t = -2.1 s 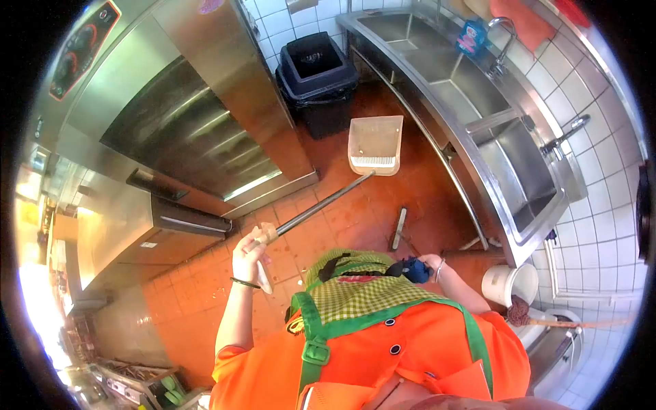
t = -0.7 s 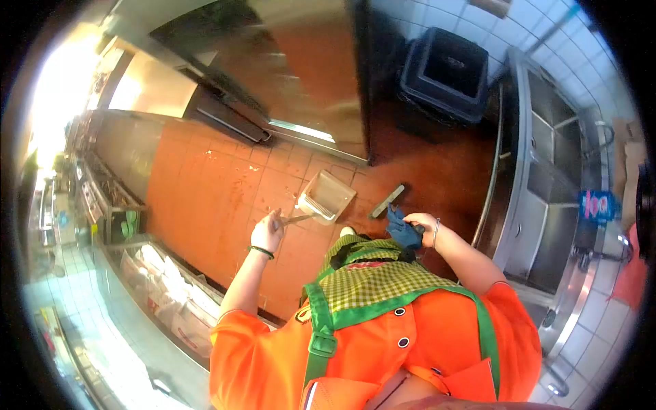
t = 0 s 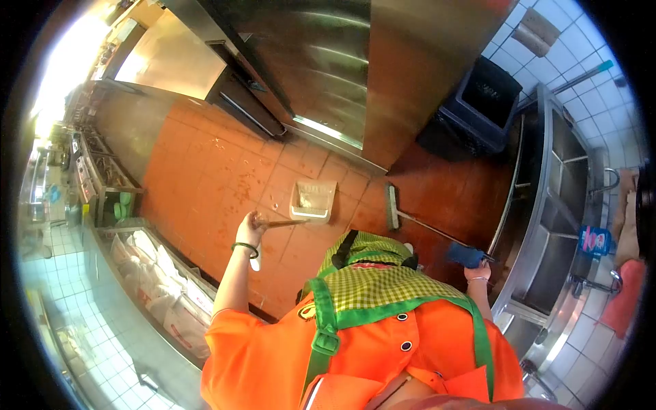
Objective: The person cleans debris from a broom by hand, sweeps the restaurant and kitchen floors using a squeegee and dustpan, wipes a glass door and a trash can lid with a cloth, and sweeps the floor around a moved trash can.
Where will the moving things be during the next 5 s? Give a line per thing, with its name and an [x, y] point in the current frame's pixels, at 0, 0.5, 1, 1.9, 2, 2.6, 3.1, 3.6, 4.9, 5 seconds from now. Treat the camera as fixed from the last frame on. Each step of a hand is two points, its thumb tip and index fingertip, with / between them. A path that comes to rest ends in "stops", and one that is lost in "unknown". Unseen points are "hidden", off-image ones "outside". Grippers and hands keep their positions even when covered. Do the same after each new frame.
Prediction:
beige long-handled dustpan: [313, 203] [310, 202] [307, 202] [293, 202] [293, 201] [296, 199] [304, 206] [322, 203] stops
long-handled floor squeegee: [410, 217] [393, 195] stops
blue cloth: [464, 255] [423, 157] [255, 60] [288, 115] [293, 120] [349, 150] [422, 215] [472, 175] [467, 105] [459, 104]
dark swing-top trash can lid: [486, 97] [486, 97] [486, 97] [486, 97] [486, 97] [486, 97] [486, 97] [486, 97] [493, 86] [492, 88]
left hand: [265, 227]/[256, 213] [261, 224]/[255, 211] [261, 230]/[253, 218] [244, 238]/[234, 229] [243, 241]/[233, 231] [250, 232]/[240, 221] [266, 217]/[256, 210] [379, 202]/[382, 186] [448, 97]/[442, 81] [447, 96]/[439, 81]
right hand: [487, 261]/[480, 252] [442, 156]/[447, 134] [291, 63]/[279, 53] [295, 113]/[287, 110] [299, 121]/[292, 117] [360, 160]/[357, 153] [432, 216]/[430, 214] [475, 178]/[481, 168] [456, 108]/[455, 102] [451, 104]/[451, 101]

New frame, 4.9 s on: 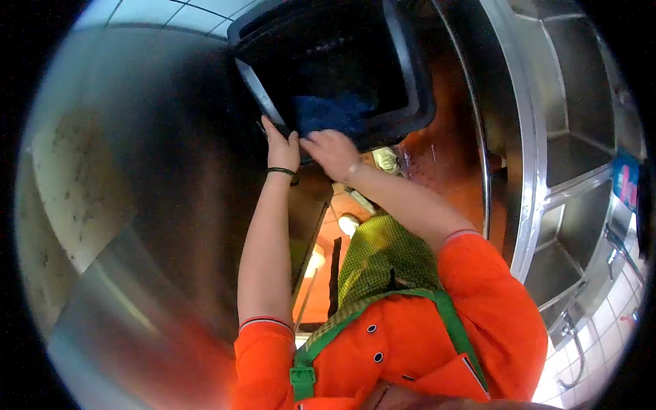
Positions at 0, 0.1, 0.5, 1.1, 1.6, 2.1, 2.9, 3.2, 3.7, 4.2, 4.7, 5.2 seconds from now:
blue cloth: [330, 113] [317, 127] [415, 112] [432, 84] [415, 29] [322, 40] [363, 28] [347, 12] [204, 34] outside [277, 10] [235, 67]
dark swing-top trash can lid: [330, 67] [331, 69] [329, 61] [338, 52] [338, 43] [328, 47] [319, 42] [294, 55] [291, 48] [311, 49] [283, 52] [300, 59]
left hand: [294, 134]/[262, 117] [291, 134]/[261, 118] [294, 127]/[257, 110] [300, 8]/outside [303, 10]/outside [292, 7]/outside [298, 6]/outside [337, 41]/[309, 12] [342, 39]/[316, 19] [341, 42]/[307, 12] [279, 28]/[262, 22] [245, 96]/[246, 92]
right hand: [318, 150]/[307, 140] [306, 152]/[301, 145] [438, 129]/[445, 112] [428, 108]/[431, 100] [423, 51]/[418, 46] [306, 78]/[301, 59] outside outside [226, 37]/[208, 46] outside outside [294, 22]/outside

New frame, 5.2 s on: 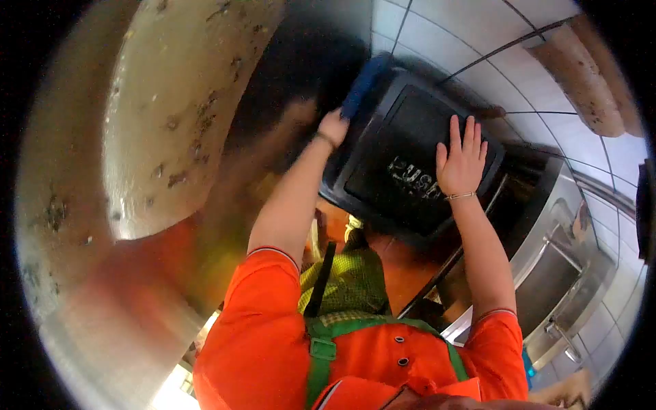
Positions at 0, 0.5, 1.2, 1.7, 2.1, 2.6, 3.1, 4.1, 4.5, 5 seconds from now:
blue cloth: [362, 87] [337, 121] [330, 204] [312, 251] [302, 279] [320, 271] [308, 278] [285, 302] [260, 312] [254, 317]
dark swing-top trash can lid: [412, 152] [406, 151] [408, 152] [416, 162] [475, 258] [531, 313] [534, 289] [534, 295] stops
left hand: [346, 116]/[346, 110] [346, 138]/[338, 120] [326, 233]/[327, 218] [301, 276]/[301, 262] [295, 282]/[299, 269] [309, 275]/[313, 261] [300, 282]/[302, 267] [269, 308]/[271, 299] [246, 317]/[250, 308] [242, 316]/[245, 311]
right hand: [445, 144]/[456, 118] [443, 139]/[454, 113] [445, 151]/[460, 128] [395, 242]/[398, 231] [415, 395]/[425, 392] [488, 394]/[506, 384] [517, 353]/[536, 336] [400, 226]/[387, 231] [395, 225]/[394, 223] [364, 315]/[375, 309]

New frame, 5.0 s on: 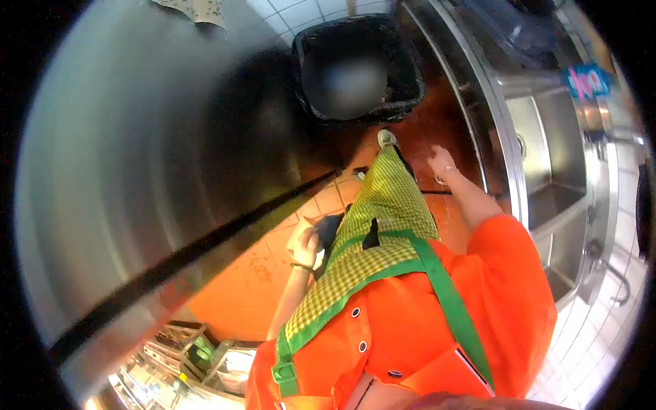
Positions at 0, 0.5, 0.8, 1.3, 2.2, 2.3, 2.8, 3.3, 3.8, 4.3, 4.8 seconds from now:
beige long-handled dustpan: [300, 230] [300, 230] [300, 230] [300, 230] [300, 230] [300, 230] [300, 230] [300, 230] [315, 255] [338, 176] [364, 146]
long-handled floor squeegee: [430, 192] [436, 194] [411, 205] [457, 224] [471, 274] [472, 289] [451, 296] [456, 269] [462, 201] [431, 65] [425, 65]
blue cloth: [328, 230] [324, 238] [342, 210] [380, 108] [400, 271] [393, 298] [356, 353] [359, 382] [296, 328] [323, 304] [320, 271]
black trash can with liner: [358, 72] [358, 72] [358, 72] [362, 65] [395, 209] [394, 236] [364, 303] [352, 345] [335, 349] stops
left hand: [315, 234]/[316, 231] [322, 236]/[315, 239] [335, 193]/[334, 187] [363, 92]/[375, 95] [385, 264]/[387, 263] [381, 290]/[382, 288] [347, 346]/[349, 344] [334, 372]/[334, 372] [281, 321]/[269, 321] [319, 307]/[307, 303] [345, 280]/[329, 271]
right hand: [429, 159]/[434, 149] [468, 207]/[468, 202] [473, 258]/[475, 253] [454, 308]/[454, 315] [483, 322]/[483, 322] [481, 328]/[482, 330] [476, 333]/[477, 329] [475, 304]/[481, 292] [463, 197]/[462, 198] [431, 101]/[431, 98] [448, 117]/[445, 114]

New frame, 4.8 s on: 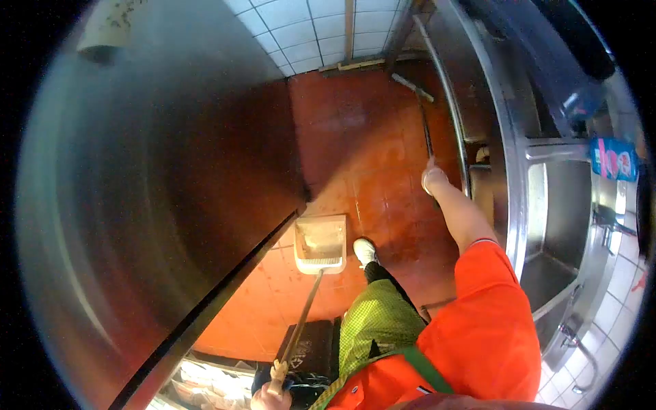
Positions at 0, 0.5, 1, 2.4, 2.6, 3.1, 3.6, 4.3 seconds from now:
beige long-handled dustpan: [320, 247] [326, 281] [315, 229] [316, 344] [312, 357] [315, 383] outside outside
long-handled floor squeegee: [422, 111] [382, 174] [370, 171] [360, 266] [362, 321] [353, 348] [383, 320] [337, 370]
blue cloth: [262, 381] [253, 404] [263, 371] outside [281, 409] outside outside outside
left hand: [290, 393]/[272, 382] outside [308, 377]/[285, 370] outside/[295, 409] outside/[296, 409] outside outside outside
right hand: [438, 185]/[434, 178] [429, 269]/[428, 239] [442, 249]/[432, 224] [428, 308]/[422, 301] [448, 341]/[428, 319] [405, 370]/[395, 349] [442, 336]/[434, 311] [380, 358]/[370, 350]

